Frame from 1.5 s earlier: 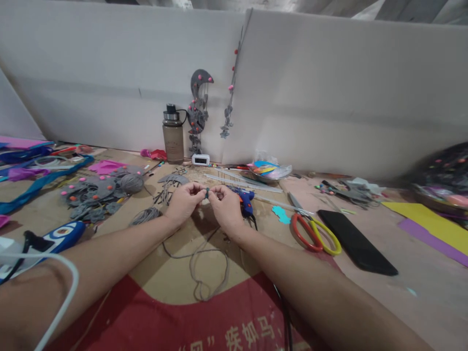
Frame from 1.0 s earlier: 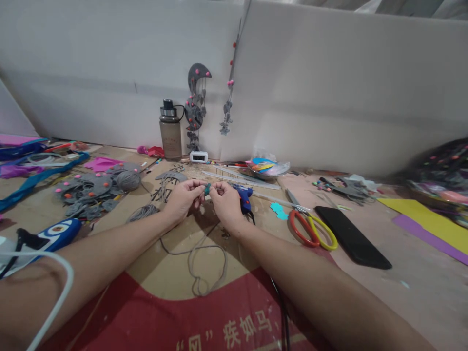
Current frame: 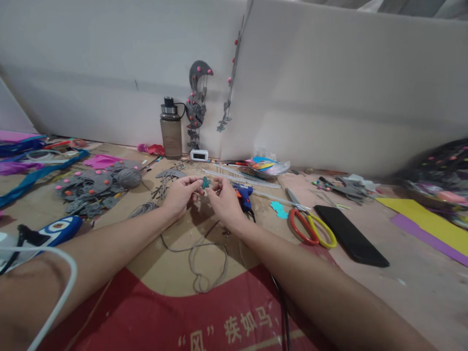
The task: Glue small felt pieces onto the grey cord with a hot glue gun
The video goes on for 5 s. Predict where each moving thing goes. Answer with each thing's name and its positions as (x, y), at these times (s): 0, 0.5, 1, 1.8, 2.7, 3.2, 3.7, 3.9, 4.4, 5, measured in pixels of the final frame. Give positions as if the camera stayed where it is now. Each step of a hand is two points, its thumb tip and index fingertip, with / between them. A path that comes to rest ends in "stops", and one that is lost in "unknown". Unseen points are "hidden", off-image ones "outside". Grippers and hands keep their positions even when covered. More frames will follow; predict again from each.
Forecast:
blue hot glue gun: (244, 193) (244, 193) (241, 190) (235, 176) (228, 184) (228, 185) (228, 185) (227, 185) (229, 184) (241, 179)
right hand: (208, 187)/(213, 179) (235, 181)/(237, 177) (244, 198)/(246, 200) (232, 192)/(235, 180) (228, 197)/(229, 183) (228, 199)/(229, 184) (228, 199)/(229, 184) (228, 199)/(228, 185) (229, 198)/(231, 183) (242, 189)/(241, 190)

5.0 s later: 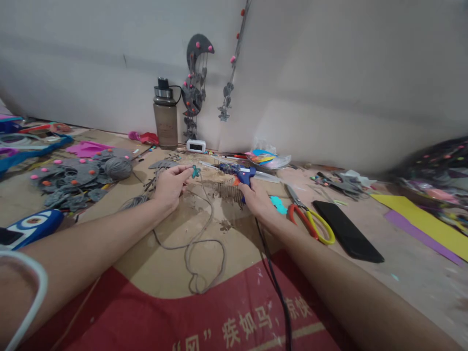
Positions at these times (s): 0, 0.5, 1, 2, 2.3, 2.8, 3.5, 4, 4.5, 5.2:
blue hot glue gun: (241, 173) (247, 185) stops
small teal felt piece: (195, 172) (201, 174) (200, 173) (209, 181) (208, 179) (207, 177) (207, 181) (204, 174) stops
left hand: (194, 170)/(192, 170) (200, 172)/(198, 171) (200, 171)/(197, 171) (208, 175)/(209, 177) (207, 174)/(206, 172) (205, 174)/(204, 169) (208, 174)/(206, 180) (208, 177)/(205, 172) (211, 177)/(209, 173) (213, 180)/(212, 178)
right hand: (241, 183)/(239, 184) (223, 179)/(229, 174) (207, 172)/(207, 174) (210, 174)/(207, 179) (212, 173)/(207, 174) (213, 173)/(210, 177) (210, 175)/(208, 178) (215, 171)/(213, 174) (214, 170)/(213, 178) (213, 170)/(214, 180)

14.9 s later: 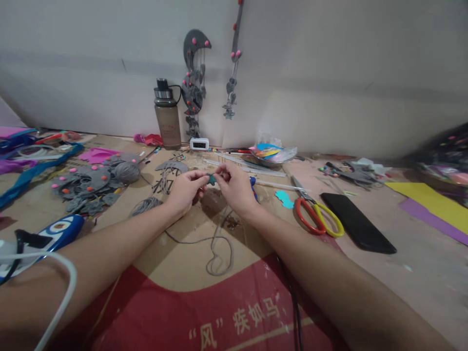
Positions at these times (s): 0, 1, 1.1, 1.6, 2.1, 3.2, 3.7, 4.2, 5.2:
blue hot glue gun: (252, 181) (252, 181) (252, 181) (252, 181) (252, 181) (252, 181) (252, 181) (244, 177) (227, 167)
small teal felt piece: (212, 179) (211, 177) (212, 177) (211, 177) (209, 176) (182, 163) (184, 162) (185, 163) (193, 164)
grey cord: (214, 238) (215, 237) (215, 237) (215, 237) (215, 238) (182, 236) (185, 245) (186, 248) (188, 251)
left hand: (213, 177)/(209, 178) (213, 177)/(211, 176) (213, 177)/(211, 176) (213, 177)/(212, 176) (209, 173)/(207, 176) (180, 160)/(178, 164) (182, 159)/(180, 162) (184, 160)/(182, 162) (192, 162)/(188, 164)
right hand: (217, 176)/(216, 173) (216, 174)/(216, 180) (215, 173)/(216, 181) (213, 172)/(215, 181) (214, 174)/(214, 181) (205, 277)/(204, 279) (253, 188)/(248, 196) unknown

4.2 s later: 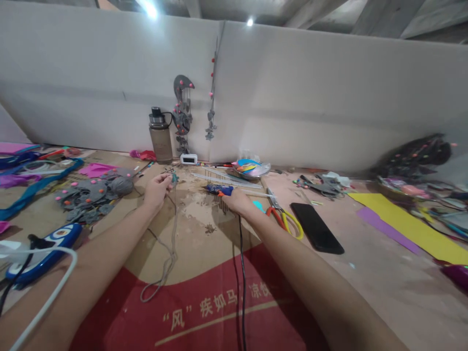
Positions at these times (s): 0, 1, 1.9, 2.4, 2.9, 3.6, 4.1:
blue hot glue gun: (215, 192) (205, 184) (200, 186) (200, 187) (199, 187) (199, 187) (209, 183)

